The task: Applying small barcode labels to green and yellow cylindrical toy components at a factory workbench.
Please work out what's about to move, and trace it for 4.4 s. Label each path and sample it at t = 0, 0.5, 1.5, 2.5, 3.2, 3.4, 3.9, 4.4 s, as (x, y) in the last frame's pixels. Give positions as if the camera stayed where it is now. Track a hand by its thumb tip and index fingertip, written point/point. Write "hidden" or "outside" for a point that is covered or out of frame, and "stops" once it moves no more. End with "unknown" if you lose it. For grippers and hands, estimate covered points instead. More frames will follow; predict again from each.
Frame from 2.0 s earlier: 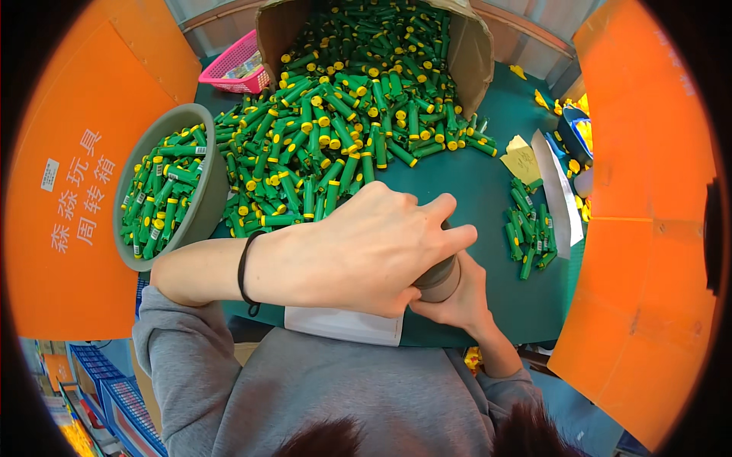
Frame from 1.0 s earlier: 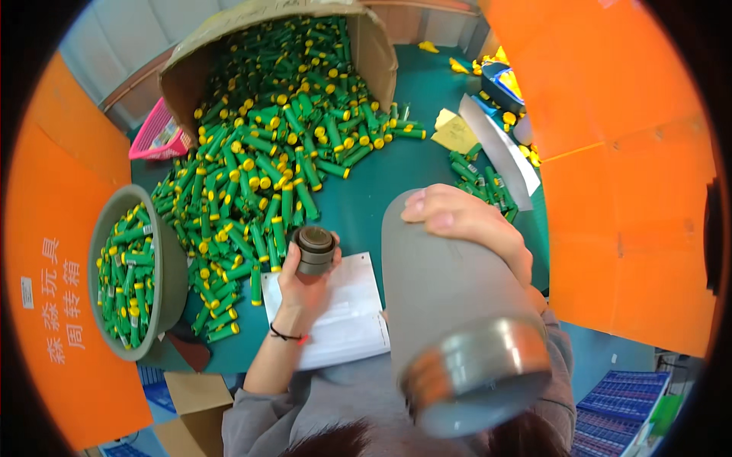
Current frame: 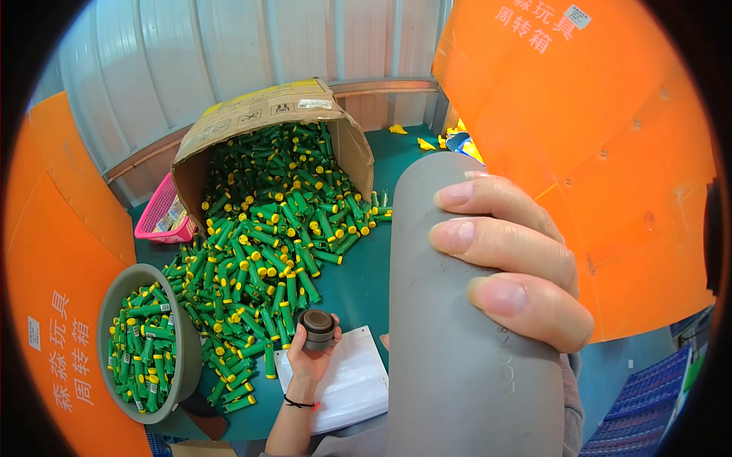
grey thermos bottle: (469, 314) (507, 330) (572, 353) (516, 310) (449, 326) (453, 341) (455, 343) (449, 336)
dark grey thermos lid: (317, 329) (316, 329) (316, 329) (318, 329) (461, 315) (473, 327) (472, 320) (467, 316)
left hand: (296, 325)/(320, 314) (296, 325)/(319, 314) (294, 324)/(318, 313) (291, 326)/(315, 313) (440, 360)/(425, 300) (429, 373)/(449, 322) (424, 362)/(451, 314) (426, 351)/(445, 316)
right hand: (406, 317)/(481, 292) (411, 319)/(510, 296) (433, 322)/(541, 306) (461, 309)/(480, 272) (413, 360)/(423, 308) (414, 364)/(421, 316) stops

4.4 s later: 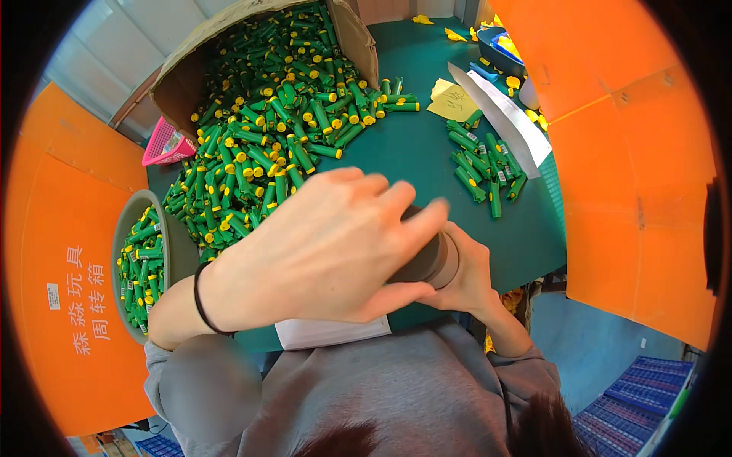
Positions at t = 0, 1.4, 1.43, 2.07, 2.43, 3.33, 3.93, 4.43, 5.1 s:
grey thermos bottle: (446, 260) (553, 229) (554, 228) (487, 253) stops
dark grey thermos lid: (416, 249) (614, 207) (614, 206) (594, 194) stops
empty white label backing sheet: (332, 331) (326, 296) (326, 297) (293, 191) (353, 116) (503, 124) (480, 114) (460, 109) (415, 129)
grey-green basin of labelled tubes: (149, 263) (149, 263) (149, 263) (149, 263) (149, 263) (149, 263) (149, 263) (149, 263) (139, 280)
left hand: (400, 279)/(432, 235) (319, 276)/(315, 248) (321, 276)/(316, 249) (223, 151)/(224, 141) (262, 54)/(275, 58) (456, 91)/(450, 84) (436, 76)/(438, 65) (189, 158)/(181, 145) (182, 315)/(176, 316)
right hand: (409, 285)/(422, 225) (557, 215)/(576, 210) (558, 213)/(577, 208) (538, 182)/(542, 163) (481, 115)/(495, 114) (474, 125)/(478, 121) (465, 91)/(471, 84) (426, 79)/(428, 62) (183, 295)/(152, 296)

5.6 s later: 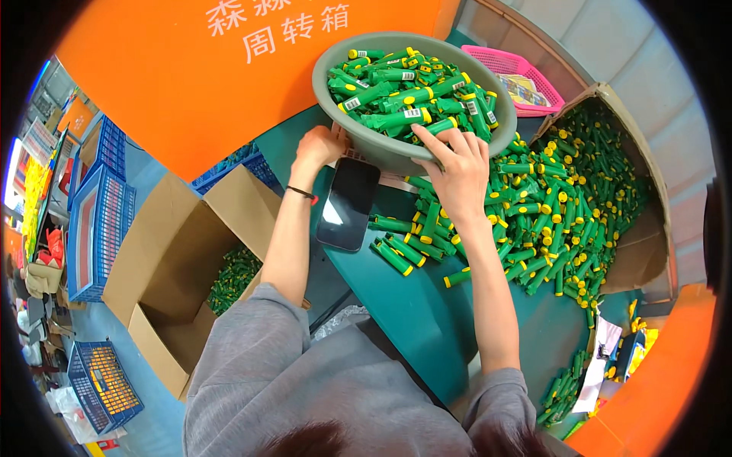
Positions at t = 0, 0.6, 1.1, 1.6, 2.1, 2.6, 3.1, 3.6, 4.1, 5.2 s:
smartphone: (349, 203) (348, 203) (381, 181) (388, 200) (416, 213) stops
barcode label sheet: (389, 181) (396, 181) (346, 139) (333, 138) (302, 152) (277, 121) (220, 173) (483, 285) (574, 358) (547, 368)
spare barcode label sheets: hidden hidden (336, 157) (318, 174) (292, 192) (268, 183) (185, 280) (385, 326) (551, 334) (639, 320)
left hand: (344, 136)/(334, 138) (344, 133)/(337, 138) (326, 124)/(314, 121) (290, 127)/(284, 121) (227, 123)/(222, 120) (212, 94)/(211, 90) (89, 179)/(100, 161) (372, 258)/(386, 224) (617, 319)/(617, 310) (669, 303)/(669, 295)
right hand: (422, 159)/(416, 128) (334, 225)/(349, 184) (359, 227)/(355, 177) (385, 230)/(398, 174) (354, 256)/(364, 217) (345, 221)/(344, 186) (329, 180)/(335, 161) (531, 335)/(540, 319) (529, 412)/(526, 413) (519, 427)/(519, 418)

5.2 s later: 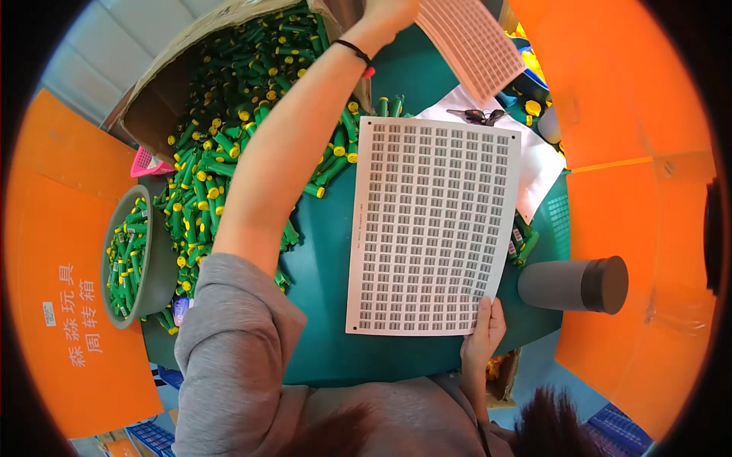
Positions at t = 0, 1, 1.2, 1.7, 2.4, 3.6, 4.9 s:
barcode label sheet: (432, 226) (314, 353) (296, 353) (307, 327) (355, 351) (311, 342) (326, 364)
spare barcode label sheets: (469, 43) (457, 85) stops
left hand: outside (281, 316)/(277, 289) (264, 306)/(253, 285) (277, 277)/(250, 240) (316, 323)/(305, 293) (283, 294)/(277, 268) (313, 312)/(313, 298)
right hand: (486, 301)/(475, 294) (363, 262)/(357, 253) (355, 248)/(344, 220) (400, 319)/(401, 268) (431, 327)/(421, 300) (393, 277)/(388, 266) (345, 299)/(342, 293)

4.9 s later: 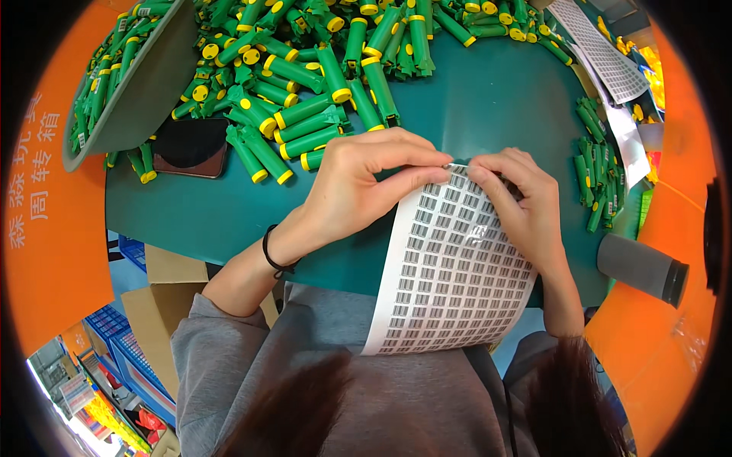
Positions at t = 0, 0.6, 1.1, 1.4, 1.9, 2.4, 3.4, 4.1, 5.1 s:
barcode label sheet: (455, 268) (437, 258) (436, 259) (434, 259) (435, 257) (434, 247) (434, 247) (434, 247) (436, 241)
green tube with yellow cap: (381, 91) (381, 91) (381, 91) (381, 91) (381, 91) (381, 91) (438, 176) (434, 181) hidden
left hand: (428, 180)/(445, 159) (422, 162)/(435, 146) (423, 167)/(429, 154) (421, 172)/(425, 162) (410, 172)/(418, 160) (362, 100)/(374, 96) (447, 178)/(447, 168) (445, 183)/(445, 173) (134, 40)/(124, 37)
right hand: (475, 179)/(474, 169) (467, 175)/(461, 157) (459, 178)/(454, 162) (458, 179)/(452, 165) (457, 173)/(451, 160) (423, 97)/(383, 72) (462, 199)/(470, 156) unknown

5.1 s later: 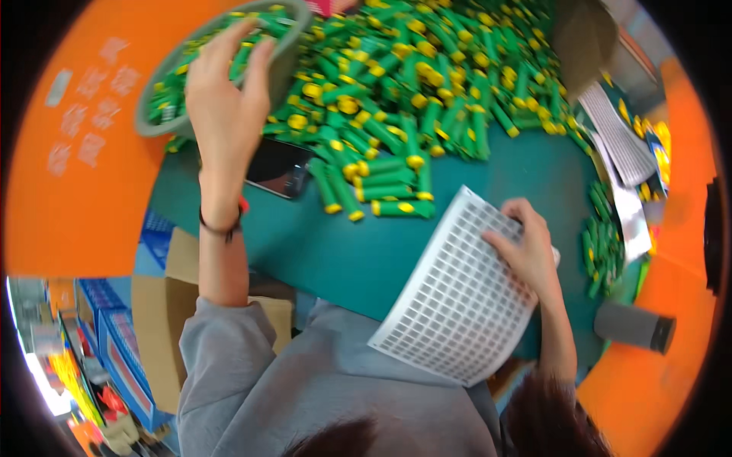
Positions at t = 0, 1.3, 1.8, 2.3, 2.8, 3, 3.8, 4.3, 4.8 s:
green tube with yellow cap: hidden (485, 136) (477, 229) (479, 237) (475, 237) (476, 239) hidden hidden hidden
left hand: (272, 51)/(259, 41) (459, 211)/(457, 203) (478, 225)/(478, 215) (484, 239)/(482, 230) (483, 240)/(480, 229) (492, 246)/(480, 240) (457, 208)/(466, 193) (454, 233)/(479, 223) (467, 226)/(468, 217)
right hand: (488, 236)/(502, 210) (499, 130)/(484, 110) (493, 252)/(498, 222) (494, 260)/(503, 231) (493, 259)/(502, 229) (493, 264)/(501, 235) (498, 233)/(497, 227) (499, 233)/(495, 232) (493, 193)/(500, 175)

